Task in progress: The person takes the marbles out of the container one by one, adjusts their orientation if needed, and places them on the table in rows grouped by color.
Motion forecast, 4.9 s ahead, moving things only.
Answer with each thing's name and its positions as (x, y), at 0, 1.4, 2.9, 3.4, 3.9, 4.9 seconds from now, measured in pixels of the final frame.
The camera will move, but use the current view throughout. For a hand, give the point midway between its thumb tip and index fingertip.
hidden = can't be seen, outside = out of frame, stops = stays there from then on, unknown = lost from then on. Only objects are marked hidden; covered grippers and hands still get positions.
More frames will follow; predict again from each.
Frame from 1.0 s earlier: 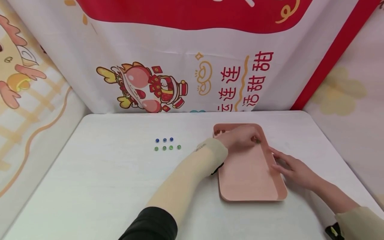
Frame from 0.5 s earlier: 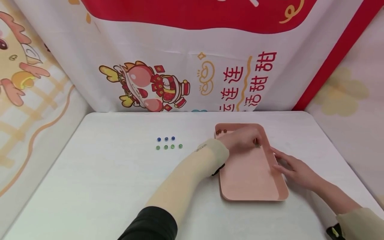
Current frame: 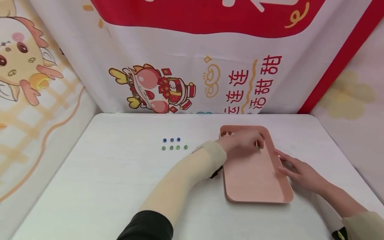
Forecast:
green glass marble: (259, 146) (218, 143) (194, 147) stops
left hand: (256, 147) (216, 144) (192, 147) (192, 147) (191, 146) (218, 133)

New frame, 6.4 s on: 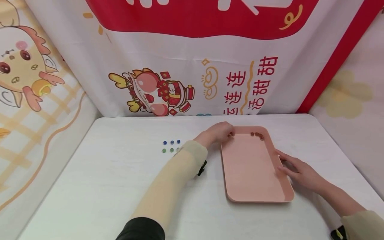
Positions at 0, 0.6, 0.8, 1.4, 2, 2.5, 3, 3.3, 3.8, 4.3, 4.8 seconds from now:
brown glass marble: (231, 135) (231, 135) (230, 136) (218, 150) (187, 160) (161, 161) (158, 160) (162, 159) stops
left hand: (229, 137) (228, 137) (228, 138) (216, 150) (186, 160) (161, 161) (157, 160) (160, 161) (161, 160) (161, 160) (159, 149)

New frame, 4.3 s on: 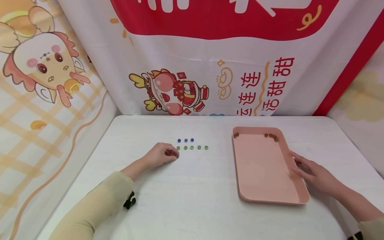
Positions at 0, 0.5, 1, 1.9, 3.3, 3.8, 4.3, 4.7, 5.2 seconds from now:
left hand: (176, 156) (173, 146) (207, 137) (237, 134) (236, 136) (236, 138) (237, 137) (241, 139) (239, 141)

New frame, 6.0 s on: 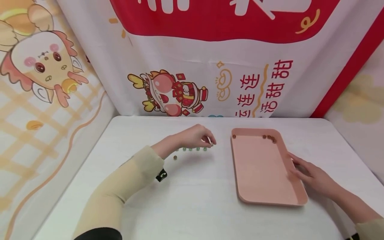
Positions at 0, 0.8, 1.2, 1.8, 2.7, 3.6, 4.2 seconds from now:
brown glass marble: (212, 145) (183, 149) (184, 155) (184, 158) (184, 158) (184, 158) hidden
left hand: (211, 146) (183, 150) (183, 155) (182, 159) (181, 154) (215, 136) (232, 137)

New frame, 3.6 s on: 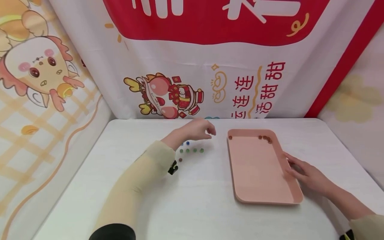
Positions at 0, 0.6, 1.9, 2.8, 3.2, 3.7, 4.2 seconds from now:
left hand: (211, 137) (228, 137) (233, 139) stops

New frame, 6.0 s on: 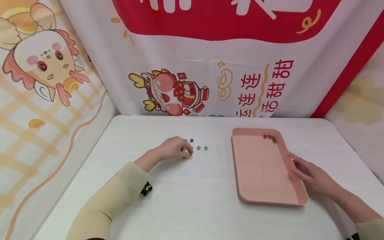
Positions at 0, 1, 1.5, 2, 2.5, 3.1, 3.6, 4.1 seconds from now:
left hand: (189, 155) (190, 158) (189, 144) (207, 138) (232, 145) (258, 140) stops

